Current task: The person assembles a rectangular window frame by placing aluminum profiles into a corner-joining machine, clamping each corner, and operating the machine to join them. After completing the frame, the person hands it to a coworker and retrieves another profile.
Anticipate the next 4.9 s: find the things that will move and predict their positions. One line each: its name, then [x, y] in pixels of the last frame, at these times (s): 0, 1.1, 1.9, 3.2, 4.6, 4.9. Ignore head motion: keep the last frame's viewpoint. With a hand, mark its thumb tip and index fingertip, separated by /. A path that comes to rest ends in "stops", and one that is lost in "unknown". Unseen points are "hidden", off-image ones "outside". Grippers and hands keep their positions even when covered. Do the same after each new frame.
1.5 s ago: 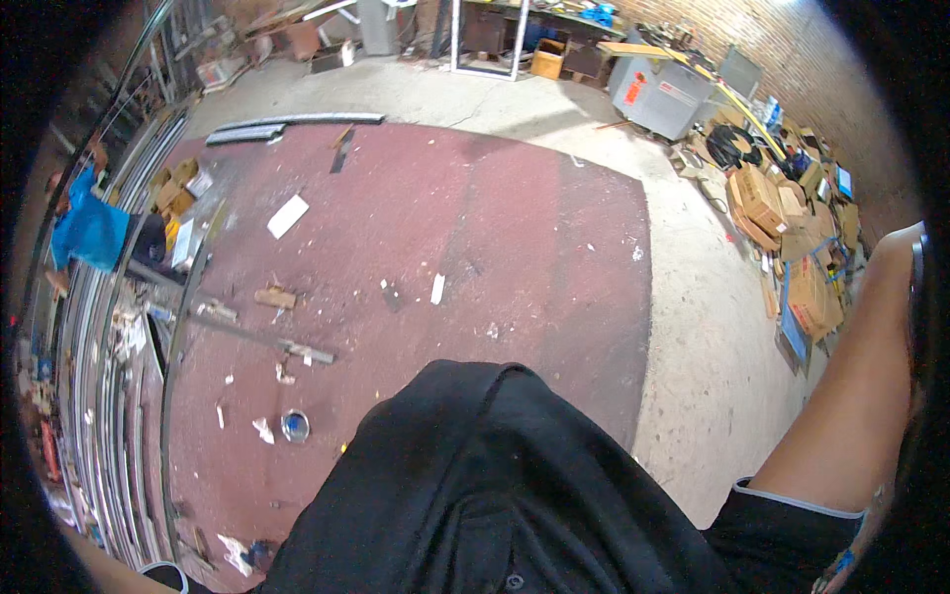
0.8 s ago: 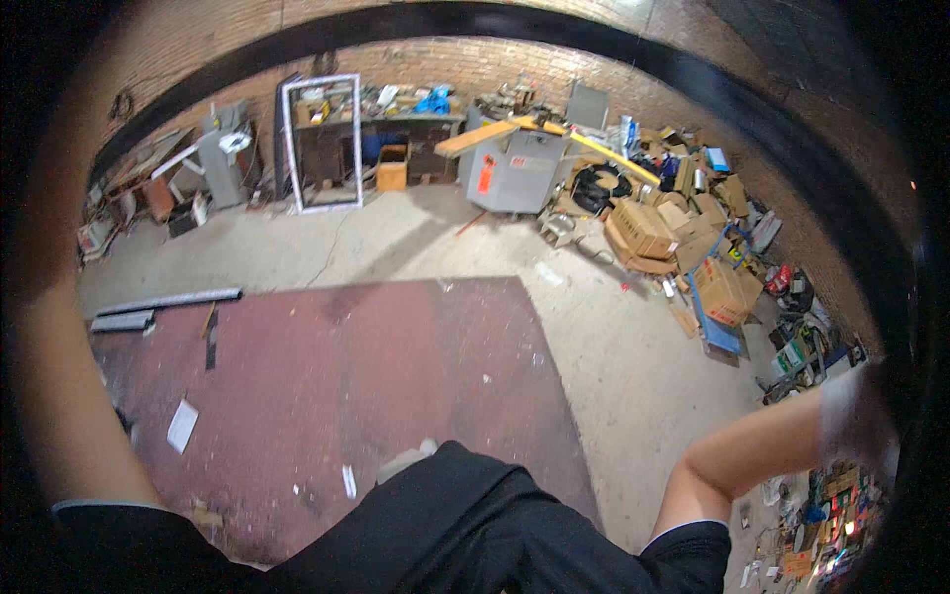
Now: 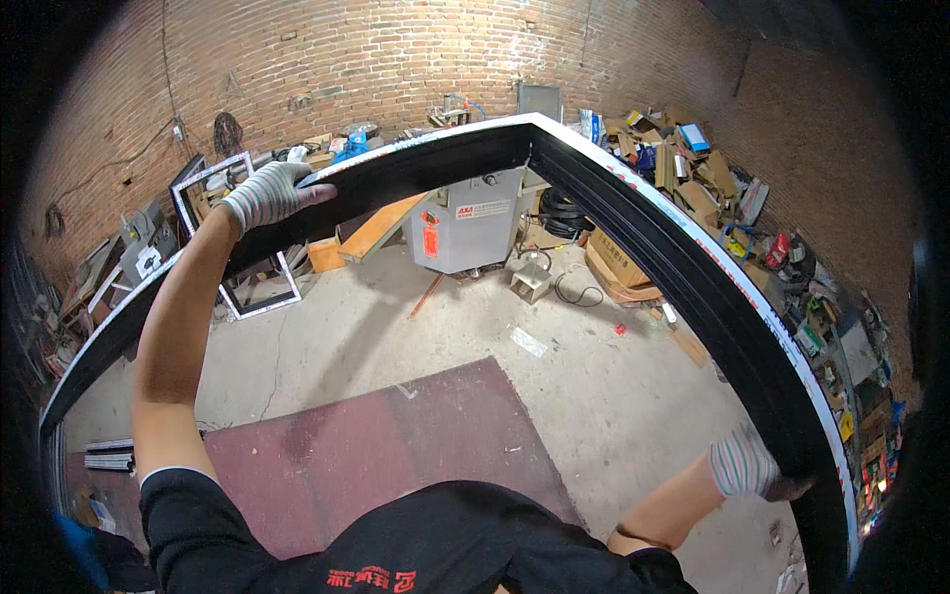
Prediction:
black and white aluminum window frame: [531, 134] [488, 102] [473, 139] stops
left hand: [336, 191]/[311, 187] [424, 146]/[400, 141] [444, 166]/[432, 166] [438, 182]/[426, 178] [424, 203]/[407, 186] [431, 203]/[410, 187]
right hand: [816, 458]/[823, 438] [621, 162]/[618, 162] [579, 188]/[578, 190] [557, 184]/[563, 172] [581, 197]/[587, 181] [589, 198]/[592, 178]

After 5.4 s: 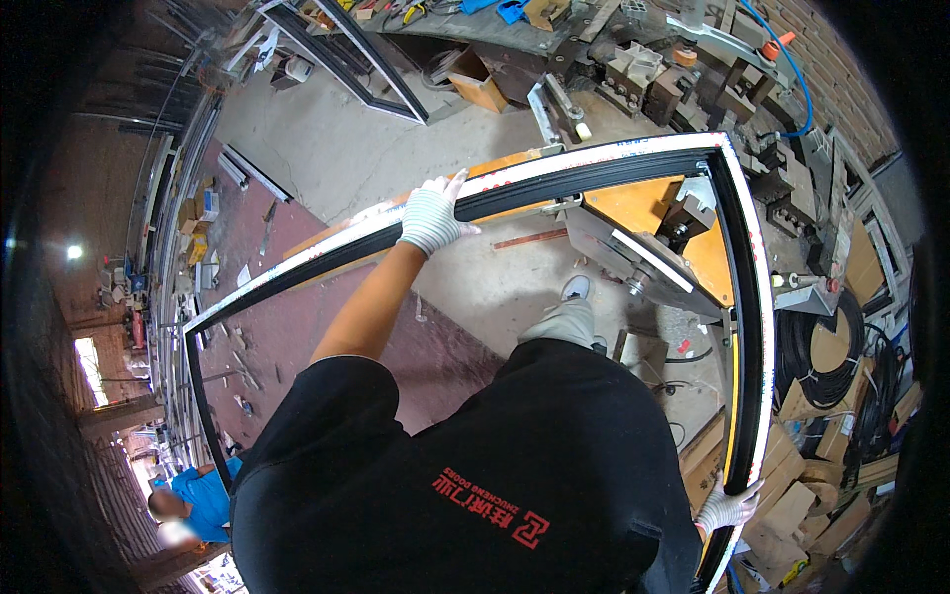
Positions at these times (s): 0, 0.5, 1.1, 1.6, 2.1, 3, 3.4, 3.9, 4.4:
left hand: [475, 233]/[463, 171] [480, 231]/[465, 171] [517, 208]/[502, 149] [639, 187]/[640, 137] [658, 178]/[662, 138] [662, 172]/[662, 141] [672, 172]/[654, 150] stops
right hand: [724, 475]/[768, 478] [725, 474]/[769, 476] [733, 385]/[779, 376] [737, 266]/[763, 252] [737, 267]/[761, 260] [736, 268]/[758, 268] [725, 234]/[749, 252] stops

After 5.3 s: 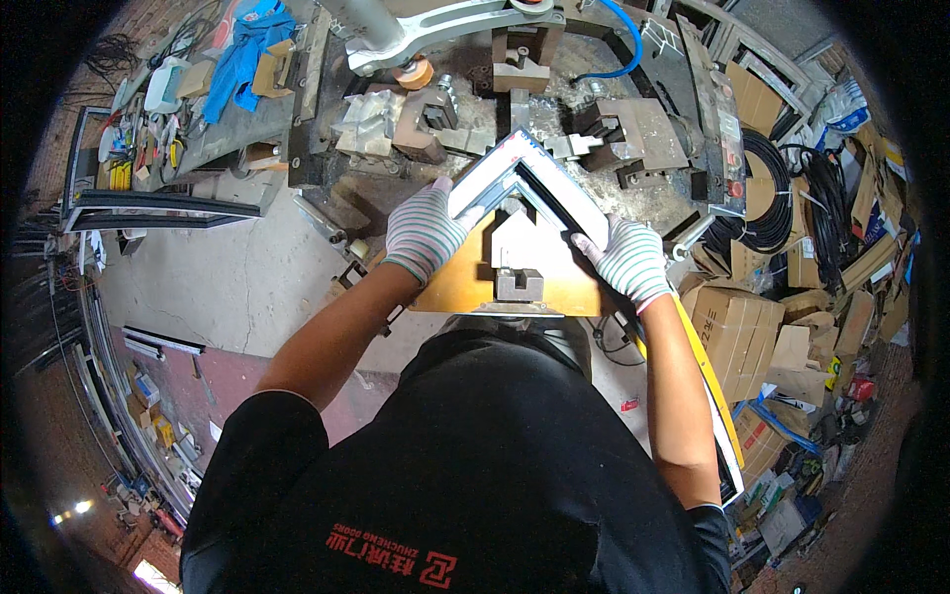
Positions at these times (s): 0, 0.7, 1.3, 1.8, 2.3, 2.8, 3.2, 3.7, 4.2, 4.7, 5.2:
black and white aluminum window frame: [520, 151] [523, 162] [527, 159] [525, 156] [523, 148] [515, 147] [522, 157] [515, 165] [508, 170] [518, 170] [519, 165]
swing clamp arm with pneumatic cylinder: [377, 36] [377, 36] [377, 36] [377, 36] [377, 36] [424, 64] [539, 81] [542, 107] stops
left hand: [480, 213]/[446, 198] [483, 223]/[448, 212] [486, 215]/[455, 207] [486, 210]/[455, 202] [470, 177]/[425, 143] [449, 81]/[418, 29] [517, 122]/[481, 75] [459, 214]/[430, 193] [454, 222]/[435, 210] [462, 219]/[438, 207] [463, 222]/[439, 197]
right hand: [571, 241]/[612, 231] [575, 250]/[610, 232] [578, 249]/[611, 229] [576, 244]/[609, 226] [575, 233]/[610, 219] [572, 228]/[600, 223] [573, 230]/[597, 217] [604, 212]/[621, 202] [729, 173]/[738, 153] [711, 183]/[716, 158] [585, 246]/[611, 223]

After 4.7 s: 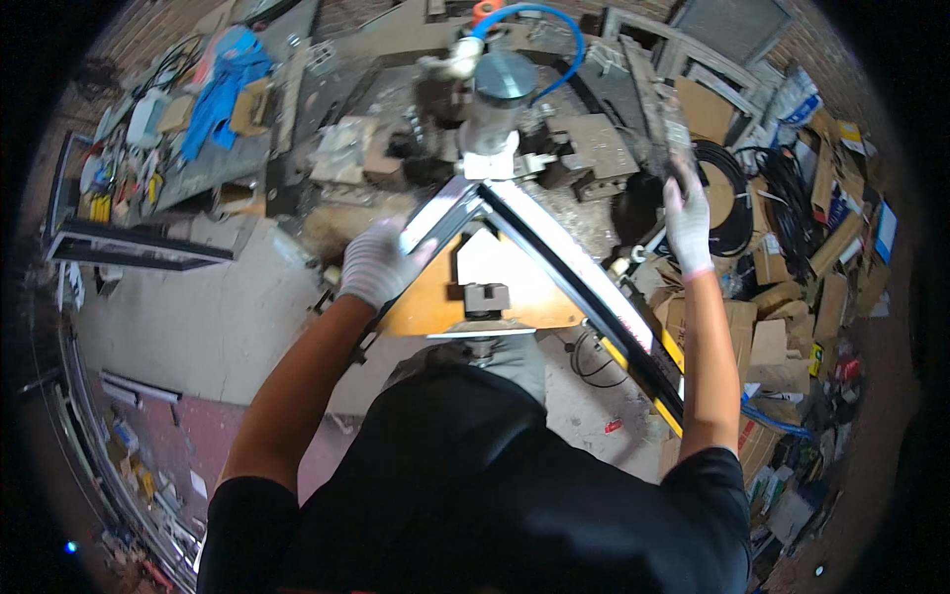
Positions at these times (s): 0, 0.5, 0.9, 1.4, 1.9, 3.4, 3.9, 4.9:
right hand: [663, 187]/[666, 163] [549, 262]/[572, 239] [548, 265]/[570, 240] [547, 264]/[563, 242] [545, 263]/[555, 240] [546, 262]/[551, 248] [546, 260]/[551, 244] [550, 266]/[565, 241]

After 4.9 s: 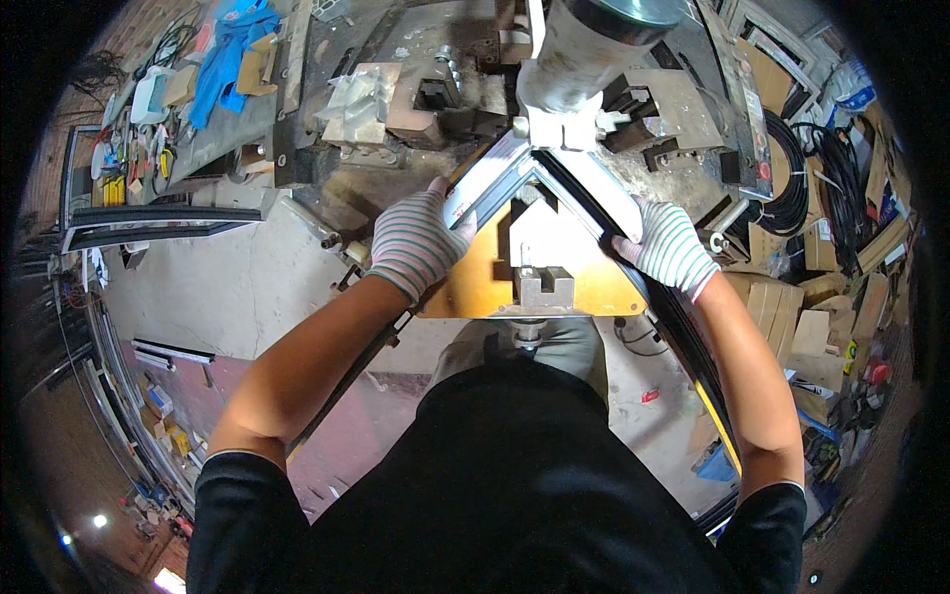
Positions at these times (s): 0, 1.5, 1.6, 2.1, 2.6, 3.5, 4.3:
black and white aluminum window frame: [531, 156] [525, 135] [526, 134] [526, 134] [531, 143] stops
left hand: [466, 218]/[441, 194] [456, 213]/[424, 199] stops

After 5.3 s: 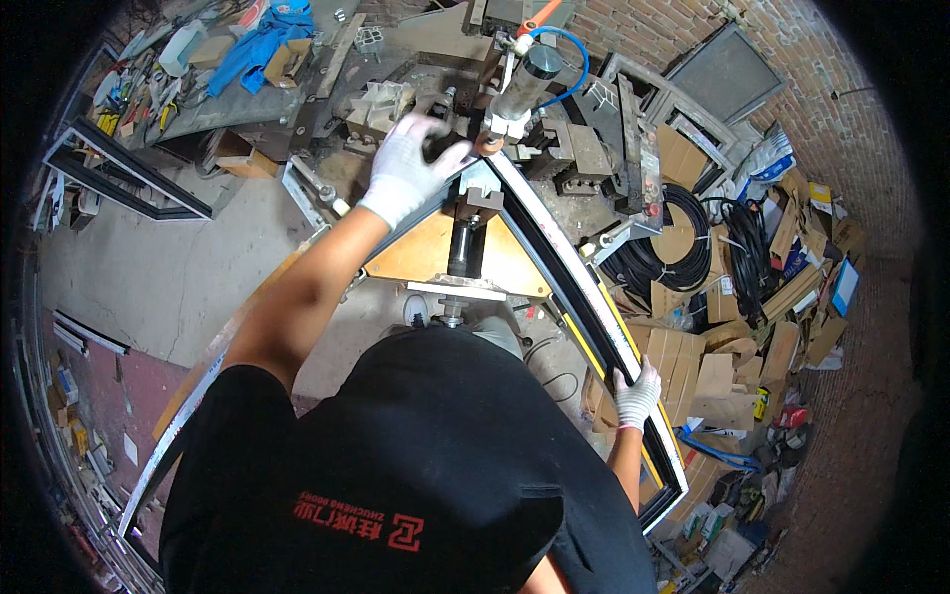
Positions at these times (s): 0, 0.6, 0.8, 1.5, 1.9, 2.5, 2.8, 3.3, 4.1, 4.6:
black and white aluminum window frame: [497, 163] [479, 152] [479, 153] [479, 166] [477, 160] [620, 375] [571, 311] [559, 294] [591, 346] [572, 353]
swing clamp arm with pneumatic cylinder: [517, 98] [434, 49] [438, 40] stops
left hand: [468, 153]/[442, 131] [416, 87]/[395, 74] [393, 169]/[381, 155] [482, 232]/[487, 213] [565, 305]/[585, 274] [548, 279]/[561, 242] [570, 306]/[574, 264] [581, 333]/[582, 289] [455, 319]/[433, 267] [391, 361]/[355, 314]
right hand: [615, 371]/[645, 354] [617, 375]/[645, 363] [613, 376]/[645, 364] [616, 386]/[645, 372] [611, 380]/[641, 369] [599, 546]/[597, 562] [606, 550]/[598, 561] [635, 561]/[630, 567] [684, 512]/[687, 522] [698, 470]/[702, 478]

